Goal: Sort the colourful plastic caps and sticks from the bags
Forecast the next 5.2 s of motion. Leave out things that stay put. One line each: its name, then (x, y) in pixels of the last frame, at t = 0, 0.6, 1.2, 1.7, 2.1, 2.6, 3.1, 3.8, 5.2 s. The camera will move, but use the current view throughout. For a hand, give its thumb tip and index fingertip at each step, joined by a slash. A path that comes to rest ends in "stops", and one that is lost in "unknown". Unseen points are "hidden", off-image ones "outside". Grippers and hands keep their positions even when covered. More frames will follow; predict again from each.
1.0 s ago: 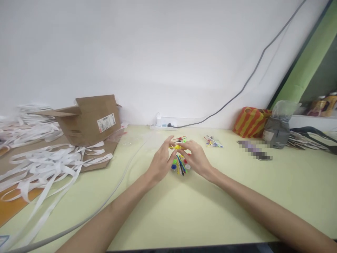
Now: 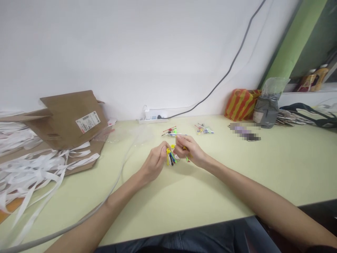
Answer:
yellow plastic cap: (168, 150) (162, 144) (155, 147) stops
yellow plastic stick: (184, 148) (181, 143) (178, 142) (181, 140) (183, 136) (174, 144) (162, 153) (147, 163) hidden
blue plastic stick: hidden hidden hidden hidden hidden hidden (173, 135) (174, 134) (172, 145)
left hand: (166, 147)/(169, 155) (163, 148)/(161, 143) (158, 149)/(157, 147) (157, 152)/(157, 149) (160, 152)/(160, 147) (172, 151)/(168, 157) (151, 139)/(148, 150) (150, 154)/(144, 160) (170, 153)/(170, 155)
right hand: (178, 135)/(184, 146) (172, 143)/(172, 141) (174, 144)/(173, 143) (179, 144)/(176, 142) (181, 141)/(178, 142) (179, 134)/(166, 140) (174, 141)/(172, 133) (179, 141)/(175, 133) (170, 151)/(174, 152)

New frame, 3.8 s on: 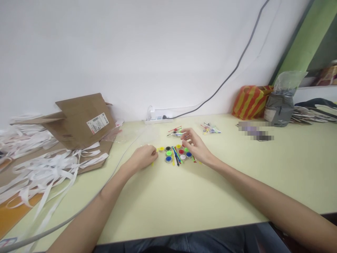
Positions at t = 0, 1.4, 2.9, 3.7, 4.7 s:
blue plastic cap: hidden (173, 149) (163, 152) hidden (162, 155)
blue plastic stick: (179, 134) (178, 145) (192, 139) (166, 143) (156, 162)
left hand: (155, 154)/(150, 160) (176, 153)/(176, 155) (165, 155)/(167, 154) (166, 148)/(161, 156) (158, 153)/(154, 160)
right hand: (184, 141)/(181, 133) (176, 151)/(179, 152) (188, 137)/(194, 138) (182, 143)/(177, 140) (163, 195)/(160, 198)

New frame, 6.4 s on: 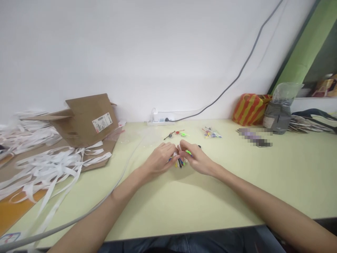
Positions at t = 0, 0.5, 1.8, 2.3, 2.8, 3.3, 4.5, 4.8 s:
white plastic cap: (176, 149) (160, 142) (165, 159) stops
white plastic stick: (179, 150) (183, 154) (185, 152) (185, 153) (181, 146) (178, 147) (157, 161) (158, 161)
left hand: (179, 156)/(175, 159) (162, 143)/(165, 142) (164, 160)/(167, 161) (167, 161)/(167, 162) (176, 154)/(171, 160) (174, 153)/(172, 158) (159, 155)/(151, 161) (159, 154)/(152, 161)
right hand: (179, 153)/(184, 157) (180, 153)/(183, 157) (181, 153)/(183, 157) (181, 154)/(182, 158) (178, 146)/(181, 153) (179, 148)/(177, 146) (186, 143)/(183, 145) (186, 143)/(184, 146)

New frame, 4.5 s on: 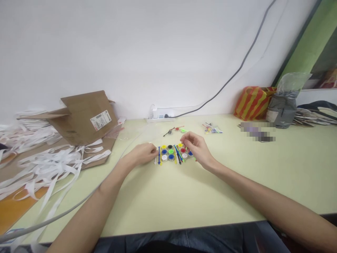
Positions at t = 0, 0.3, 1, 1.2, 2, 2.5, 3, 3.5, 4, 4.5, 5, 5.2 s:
black plastic cap: (170, 131) (170, 131) (170, 131) (168, 132) (172, 143) (173, 144) (167, 142) (163, 140) (152, 143) (152, 148) stops
black plastic stick: (167, 133) (167, 133) (167, 133) (166, 134) (170, 139) (175, 144) (174, 144) (182, 144) (181, 143) (167, 149) (156, 158) (155, 158)
left hand: (158, 152)/(150, 158) (158, 151)/(151, 158) (158, 149)/(153, 157) (158, 146)/(157, 152) (172, 146)/(172, 139) (174, 148)/(178, 145) (175, 152)/(171, 155) (167, 143)/(165, 142) (154, 146)/(156, 144) (154, 150)/(156, 147) (150, 146)/(153, 151) (153, 146)/(153, 152)
right hand: (184, 140)/(182, 142) (185, 140)/(182, 143) (180, 131)/(175, 126) (173, 133)/(170, 132) (180, 144)/(175, 143) (177, 147)/(174, 145) (176, 148)/(178, 152) (182, 141)/(185, 145) (181, 142)/(184, 144) (167, 143)/(171, 151) (157, 149)/(161, 152) (157, 148)/(161, 152)

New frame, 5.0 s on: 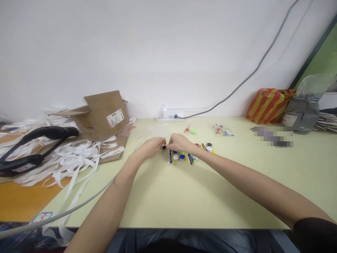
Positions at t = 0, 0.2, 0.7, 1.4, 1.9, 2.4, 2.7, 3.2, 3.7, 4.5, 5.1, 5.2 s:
green plastic cap: (193, 132) (193, 132) (194, 129) (173, 132) hidden hidden hidden hidden hidden hidden hidden hidden
green plastic stick: (195, 133) (195, 133) (188, 133) (174, 132) (176, 129) (174, 145) (175, 139) (172, 153) (172, 155) stops
left hand: (162, 145)/(164, 149) (164, 144)/(164, 150) (168, 143)/(162, 150) (178, 135)/(173, 132) (172, 133)/(172, 134) (167, 152)/(161, 155) (170, 154)/(165, 158) (171, 153)/(164, 155) (168, 146)/(168, 149) (167, 147)/(166, 148) (158, 151)/(160, 152) (158, 150)/(161, 152)
right hand: (169, 148)/(173, 151) (169, 147)/(173, 151) (195, 130)/(194, 128) (174, 135)/(174, 134) (172, 129)/(177, 133) (173, 139)/(176, 145) (175, 135)/(177, 140) (172, 144)/(175, 151) (173, 144)/(177, 151) (176, 135)/(175, 141) stops

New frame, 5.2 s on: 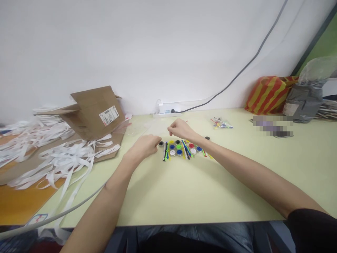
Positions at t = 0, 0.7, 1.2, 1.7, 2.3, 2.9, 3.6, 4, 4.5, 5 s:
red plastic cap: hidden hidden hidden (185, 126) (180, 138) (175, 136) (162, 142) (158, 153) stops
red plastic stick: (183, 124) (183, 124) (183, 124) (181, 127) (171, 144) (204, 142) (222, 135) (212, 135) (210, 138) (174, 144)
left hand: (154, 147)/(156, 149) (160, 146)/(154, 152) (160, 139)/(155, 145) (158, 135)/(162, 133) (184, 143)/(180, 139) (176, 140)/(177, 140) (164, 146)/(163, 144) (158, 156)/(160, 156) (160, 155)/(157, 154) (156, 149)/(155, 154)
right hand: (171, 130)/(171, 137) (172, 129)/(172, 136) (184, 120)/(181, 118) (190, 129)/(184, 128) (181, 140)/(182, 142) (196, 136)/(199, 142) (197, 134)/(199, 141) (197, 134)/(199, 140) (196, 136)/(196, 141) (173, 138)/(178, 145)

